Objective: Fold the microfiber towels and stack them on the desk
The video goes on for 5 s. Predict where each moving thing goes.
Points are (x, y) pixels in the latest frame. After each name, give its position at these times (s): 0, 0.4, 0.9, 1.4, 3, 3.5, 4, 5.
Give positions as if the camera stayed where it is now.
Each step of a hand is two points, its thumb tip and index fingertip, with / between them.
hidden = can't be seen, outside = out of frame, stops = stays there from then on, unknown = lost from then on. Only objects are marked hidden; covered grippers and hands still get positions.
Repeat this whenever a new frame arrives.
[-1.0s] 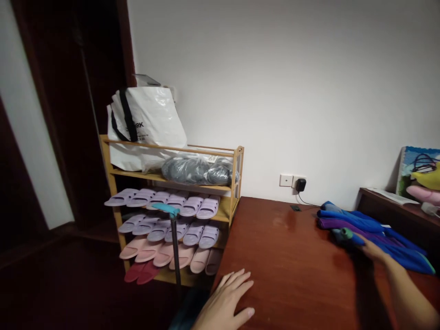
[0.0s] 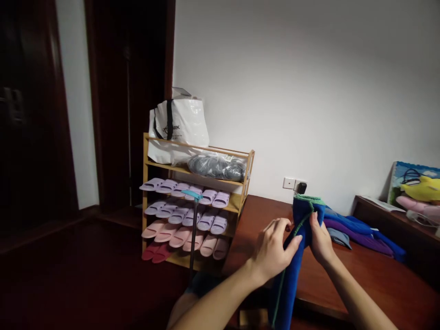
blue microfiber towel with green trim: (296, 257) (299, 273) (279, 285) (275, 280) (287, 269) (298, 270) (315, 281) (297, 281)
left hand: (298, 238)/(296, 231) (302, 241)/(301, 249) (283, 231)/(282, 239) (274, 225)/(272, 228) (269, 263)/(271, 249) (270, 263)/(272, 249) (271, 263)/(272, 249) (255, 290)/(254, 269)
right hand: (310, 213)/(301, 217) (318, 219)/(302, 221) (296, 228)/(289, 227) (312, 256)/(306, 233) (324, 282)/(322, 269) (313, 285)/(310, 267) unknown

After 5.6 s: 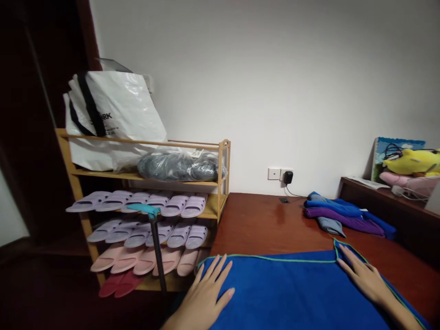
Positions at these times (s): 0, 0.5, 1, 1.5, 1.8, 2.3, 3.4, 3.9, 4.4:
blue microfiber towel with green trim: (292, 293) (291, 287) (287, 267) (292, 258) (293, 255) (292, 243) (283, 264) (282, 261) (282, 264)
rolled gray-blue towel: (328, 222) (328, 222) (328, 222) (326, 217) (329, 214) (330, 210) (326, 213) stops
left hand: (233, 288)/(232, 261) (238, 268)/(238, 248) unknown
right hand: (341, 263)/(340, 247) (338, 262)/(332, 251) (327, 235)/(327, 229) (325, 226)/(317, 220) (324, 222)/(325, 221) (325, 219)/(328, 214) (334, 237)/(338, 231) (343, 234)/(345, 226) (334, 245)/(335, 234)

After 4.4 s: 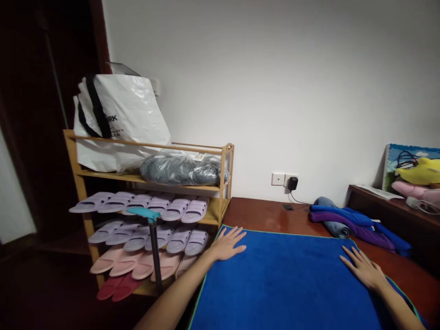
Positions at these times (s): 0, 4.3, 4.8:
blue microfiber towel with green trim: (285, 280) (302, 300) (302, 300)

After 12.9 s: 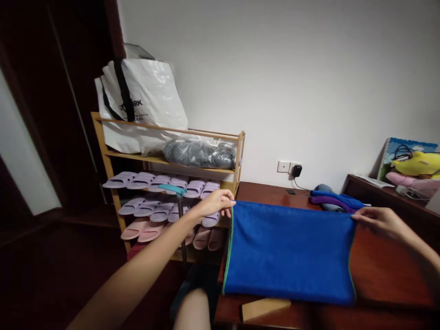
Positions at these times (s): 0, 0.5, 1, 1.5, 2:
blue microfiber towel with green trim: (290, 253) (281, 258) (275, 258) (278, 260) (278, 260)
left hand: (239, 204)/(233, 203) (243, 206)/(242, 205) (264, 219)/(265, 209) (255, 225)/(251, 213) (253, 236)/(249, 220)
right hand: (353, 218)/(355, 221) (316, 218)/(318, 223) (282, 222)/(282, 211) (304, 232)/(305, 223) (304, 241)/(304, 230)

